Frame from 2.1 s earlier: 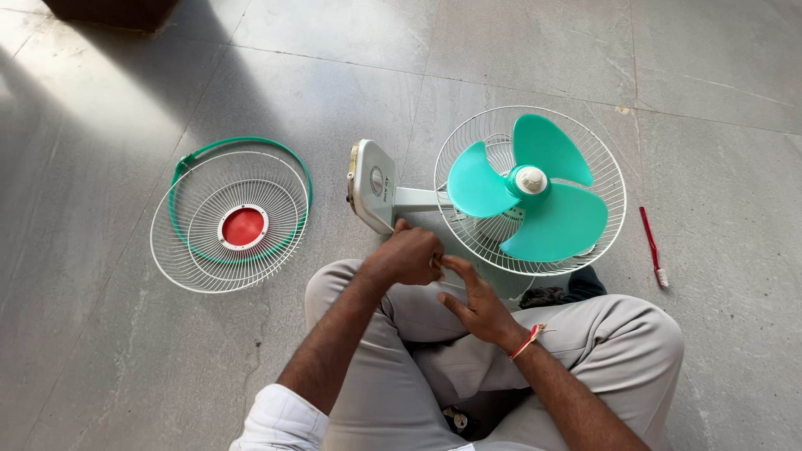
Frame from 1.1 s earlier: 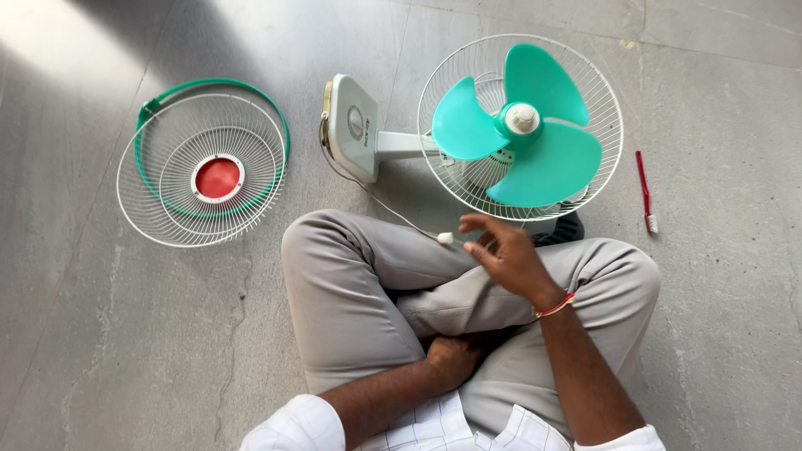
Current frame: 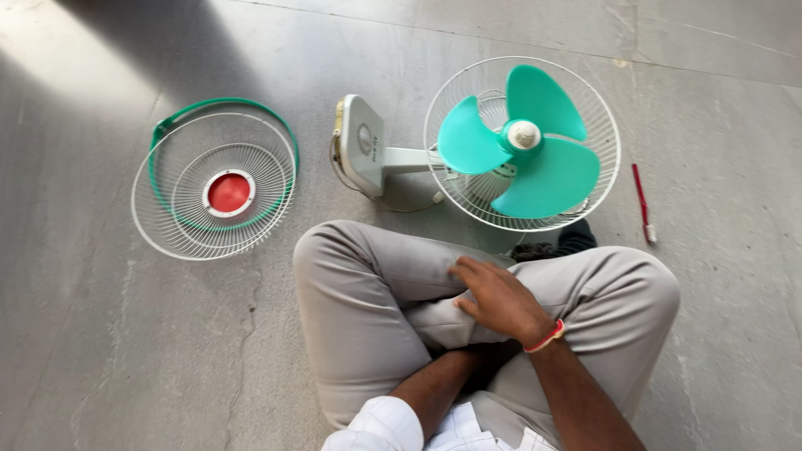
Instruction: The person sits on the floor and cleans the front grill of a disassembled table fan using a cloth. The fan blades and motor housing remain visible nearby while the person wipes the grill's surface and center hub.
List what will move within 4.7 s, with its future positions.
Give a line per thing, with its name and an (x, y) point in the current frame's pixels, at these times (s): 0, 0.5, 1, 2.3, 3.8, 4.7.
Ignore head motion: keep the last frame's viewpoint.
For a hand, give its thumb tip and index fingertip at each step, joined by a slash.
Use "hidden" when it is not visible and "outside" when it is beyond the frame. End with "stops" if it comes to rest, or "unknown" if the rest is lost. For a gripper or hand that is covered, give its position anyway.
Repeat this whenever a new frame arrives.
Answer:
white wire fan grill with red hub: (228, 193) (228, 193) (228, 193) (250, 96) (512, 224) (494, 227)
gray cleaning cloth: hidden hidden hidden (654, 240) (481, 180) (515, 205)
left hand: (519, 336)/(528, 326) (353, 324)/(369, 315) (340, 324)/(327, 299) (282, 230)/(233, 182) (400, 226)/(433, 181) (383, 225)/(424, 183)
right hand: (454, 304)/(448, 269) (668, 282)/(674, 280) (706, 268)/(707, 268) (637, 242)/(650, 228) (500, 196)/(505, 188) (500, 214)/(508, 205)

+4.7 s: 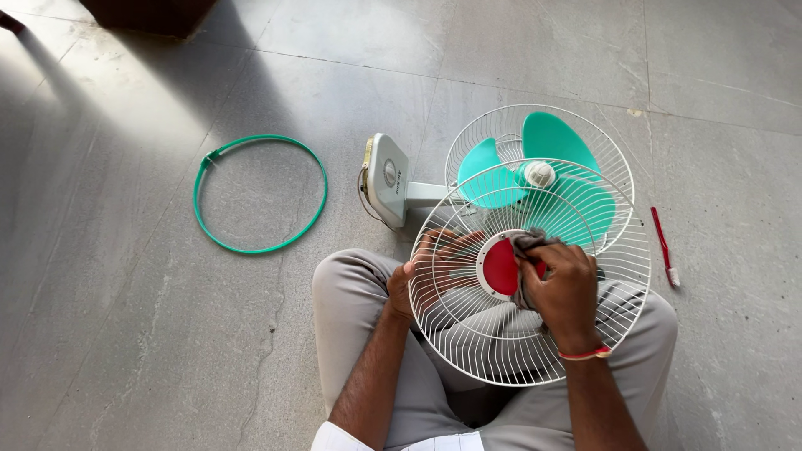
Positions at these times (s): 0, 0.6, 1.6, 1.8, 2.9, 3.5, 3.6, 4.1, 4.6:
white wire fan grill with red hub: (508, 267) (511, 274) (515, 273) (517, 268) (514, 269) (515, 296) (493, 327) (482, 372) (487, 370)
gray cleaning cloth: (531, 254) (479, 228) (524, 259) (495, 277) (629, 306) (715, 331) (645, 323) (490, 318) (478, 349)
left hand: (409, 265)/(447, 230) (416, 272)/(452, 221) (416, 275)/(455, 223) (415, 273)/(452, 224) (405, 277)/(440, 223) (382, 267)/(406, 227) (370, 268)/(393, 237) (409, 268)/(449, 232) (412, 270)/(451, 224)
right hand: (517, 262)/(525, 254) (492, 230)/(488, 215) (546, 272)/(548, 263) (501, 300)/(498, 285) (716, 297)/(717, 289) (732, 318)/(705, 293) (671, 332)/(659, 312) (479, 378)/(465, 347) (488, 432)/(467, 391)

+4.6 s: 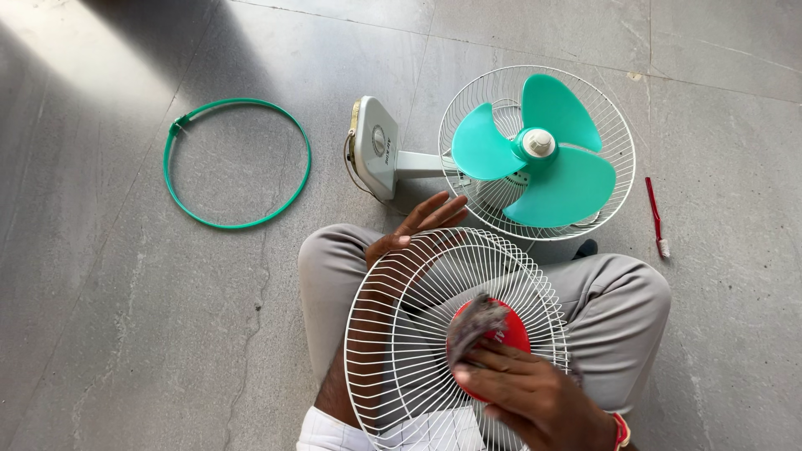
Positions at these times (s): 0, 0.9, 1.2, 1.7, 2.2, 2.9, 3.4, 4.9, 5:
white wire fan grill with red hub: (482, 347) (481, 340) (484, 346) (470, 329) stops
gray cleaning cloth: (475, 327) (461, 294) (474, 295) (514, 331) (560, 372) (492, 283) (515, 270) hidden (517, 300)
left hand: (405, 245)/(446, 195) (396, 240)/(432, 182) (401, 232)/(421, 234) (405, 230)/(418, 230) (418, 239)/(423, 233) (423, 228)/(424, 232) (431, 252)/(432, 230) (440, 264)/(455, 225) (440, 262)/(455, 225)
right hand: (484, 410)/(463, 371) (493, 320)/(481, 272) (505, 319)/(511, 308) (492, 323)/(484, 311) (453, 413)/(437, 361) (494, 316)/(488, 282) (508, 285)/(503, 271) (517, 282)/(518, 275) (505, 299)/(503, 291)

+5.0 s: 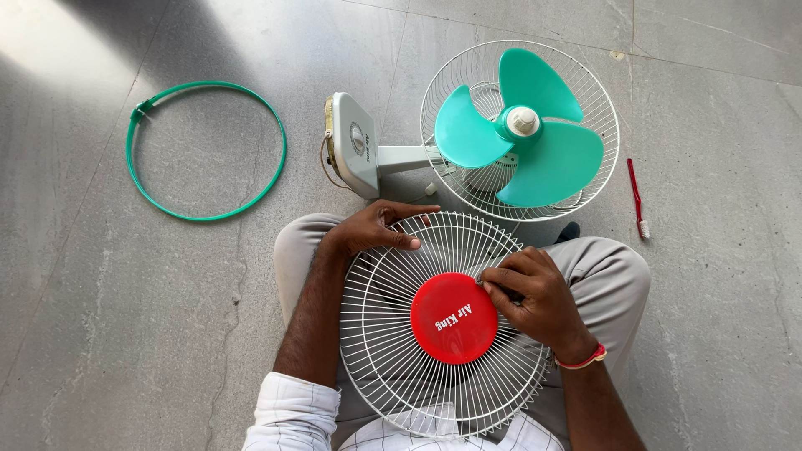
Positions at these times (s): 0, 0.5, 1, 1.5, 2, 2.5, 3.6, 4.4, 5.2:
gray cleaning cloth: (499, 288) (528, 286) (528, 265) (520, 295) (503, 293) (530, 281) (525, 291) (530, 274) (531, 275)
left hand: (419, 250)/(435, 209) (420, 244)/(435, 208) (420, 244)/(434, 208) (420, 243)/(434, 207) (420, 244)/(434, 208) (419, 243)/(433, 209) (421, 242)/(436, 209) (451, 264)/(428, 212) (452, 266)/(430, 213)
right hand: (486, 288)/(485, 279) (502, 273)/(502, 266) (513, 261)/(514, 254) (500, 283)/(497, 278) (494, 292)/(489, 282) (509, 272)/(507, 262) (503, 281)/(500, 272) (512, 267)/(513, 257) (514, 270)/(514, 258)

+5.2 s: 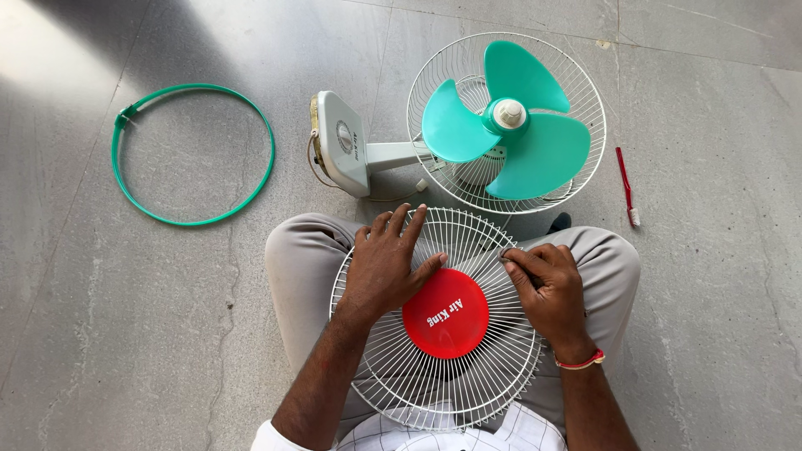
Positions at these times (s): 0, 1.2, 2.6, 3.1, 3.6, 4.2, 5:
gray cleaning cloth: (523, 268) (524, 268) (504, 300) (512, 303) (526, 276) (502, 308) (506, 308)
right hand: (505, 264)/(505, 252) (509, 264)/(508, 253) (487, 294)/(487, 281) (490, 291)/(487, 279) (512, 270)/(512, 260) (486, 297)/(485, 285) (487, 297)/(487, 285)

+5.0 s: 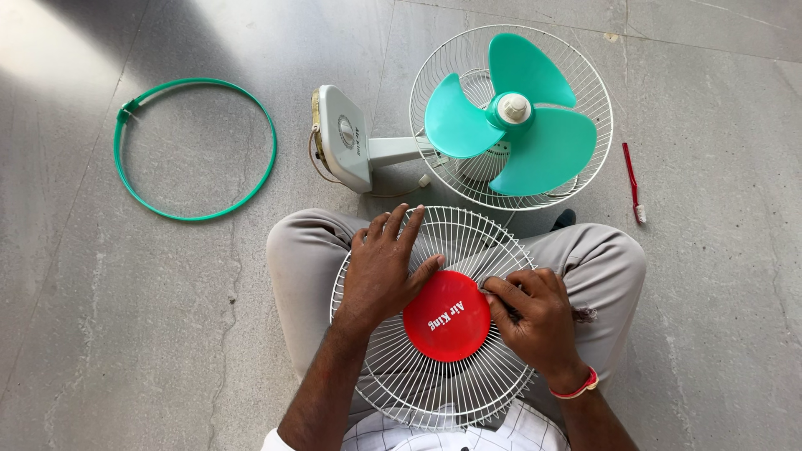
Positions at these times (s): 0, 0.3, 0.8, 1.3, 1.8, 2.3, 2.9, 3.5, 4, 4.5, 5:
gray cleaning cloth: (508, 308) (530, 291) (517, 305) (508, 307) (519, 303) (525, 291) (530, 286) (525, 276) (521, 280) (500, 307) (517, 288)
left hand: (441, 263)/(418, 210) (442, 263)/(418, 211) (440, 263)/(417, 210) (440, 262)/(417, 210) (440, 263)/(417, 210) (440, 263)/(417, 210) (439, 264)/(418, 209) (438, 259)/(411, 209) (431, 263)/(405, 213) stops
right hand: (489, 297)/(489, 284) (511, 277)/(512, 265) (496, 289)/(496, 281) (489, 295)/(489, 282) (494, 287)/(496, 276) (505, 276)/(509, 265) (513, 278)/(518, 265) (511, 271)/(511, 259) (505, 275)/(507, 263) (481, 297)/(480, 286) (500, 281)/(501, 269)

